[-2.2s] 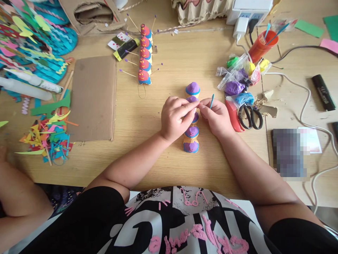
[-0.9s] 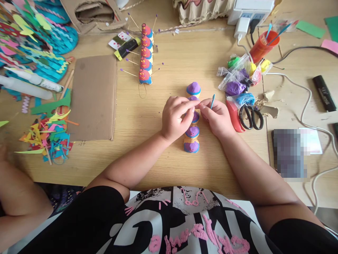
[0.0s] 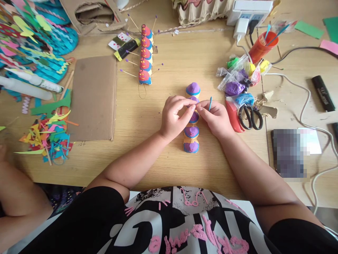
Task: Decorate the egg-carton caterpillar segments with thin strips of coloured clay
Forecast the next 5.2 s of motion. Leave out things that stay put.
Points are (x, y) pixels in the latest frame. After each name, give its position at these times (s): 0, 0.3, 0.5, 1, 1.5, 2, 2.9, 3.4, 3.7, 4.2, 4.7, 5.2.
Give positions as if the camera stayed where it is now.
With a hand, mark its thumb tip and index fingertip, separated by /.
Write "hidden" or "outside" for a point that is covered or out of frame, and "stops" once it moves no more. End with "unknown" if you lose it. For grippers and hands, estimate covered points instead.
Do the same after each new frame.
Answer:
blue plastic clay sculpting tool: (210, 104) (210, 105) (210, 105) (211, 104) (211, 103) (217, 99) (217, 97) stops
left hand: (194, 104)/(195, 104) (196, 105)/(196, 106) (196, 105)/(194, 107) (195, 103)/(193, 107) (196, 106)/(195, 109) (191, 99)/(190, 103) (191, 101)/(191, 102) (188, 98)/(189, 102) stops
right hand: (196, 106)/(195, 110) (196, 107)/(195, 111) (195, 108)/(195, 111) (196, 108)/(196, 110) (196, 108)/(197, 111) (202, 100)/(202, 105) (202, 97)/(202, 103) stops

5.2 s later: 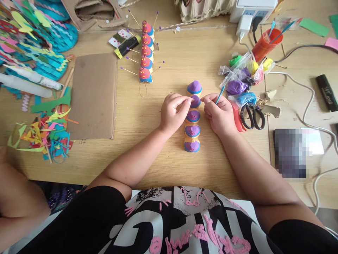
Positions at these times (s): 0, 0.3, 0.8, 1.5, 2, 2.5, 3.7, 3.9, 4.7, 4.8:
blue plastic clay sculpting tool: (220, 95) (220, 95) (220, 95) (217, 97) (214, 100) stops
left hand: (191, 97)/(192, 101) (191, 98)/(192, 102) (189, 97)/(190, 99) (195, 102)/(197, 101) (197, 104)/(200, 104) (197, 103)/(198, 101) (198, 103)/(198, 104) (197, 103)/(199, 102) (198, 104)/(198, 103) (199, 104)/(197, 105)
right hand: (204, 96)/(204, 101) (204, 96)/(204, 102) (204, 96)/(203, 102) (202, 99)/(201, 104) (196, 105)/(197, 106) (199, 101)/(198, 109) (197, 104)/(198, 109) stops

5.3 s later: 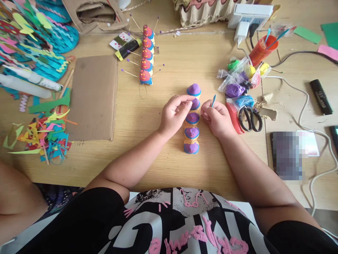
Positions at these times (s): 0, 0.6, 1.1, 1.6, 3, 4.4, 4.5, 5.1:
thin strip of pinkish-red clay: (193, 101) (194, 102) (199, 107) stops
left hand: (192, 102)/(194, 99) (193, 103)/(195, 100) (198, 107)/(200, 106) stops

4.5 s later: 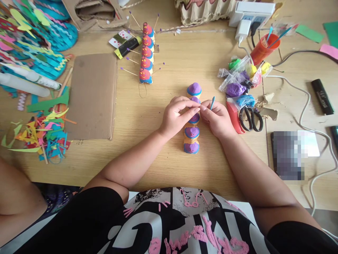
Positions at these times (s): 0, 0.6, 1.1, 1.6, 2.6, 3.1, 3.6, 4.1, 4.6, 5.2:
left hand: (200, 108)/(199, 106) (198, 107)/(199, 105) (198, 107)/(198, 106) (198, 106)/(198, 104) (197, 105)/(199, 106) (196, 106)/(201, 103) (196, 107)/(200, 104) (197, 106)/(200, 104) (196, 107)/(200, 104) (190, 100)/(191, 97)
right hand: (200, 105)/(200, 114) (202, 103)/(202, 114) (200, 104)/(201, 115) (202, 102)/(201, 116) (198, 106)/(199, 110) (198, 106)/(200, 110) (200, 106)/(200, 109) (200, 105)/(200, 108) (200, 105)/(202, 109) (198, 103)/(201, 106)

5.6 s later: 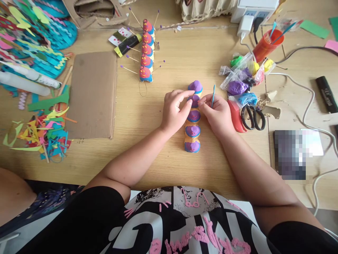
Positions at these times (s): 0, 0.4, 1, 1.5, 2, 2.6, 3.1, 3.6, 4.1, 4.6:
left hand: (192, 99)/(194, 93) (191, 100)/(195, 95) (194, 100)/(194, 96) (195, 100)/(195, 96) (196, 99)/(194, 94) (195, 99)/(195, 99) (198, 105)/(204, 101) (198, 104)/(202, 101) (200, 103)/(199, 104) (199, 103)/(201, 100)
right hand: (195, 99)/(201, 104) (194, 100)/(200, 104) (193, 102)/(200, 105) (193, 102)/(200, 105) (195, 100)/(202, 104) (203, 97)/(206, 103) (200, 102)/(201, 105) (204, 99)/(205, 105) stops

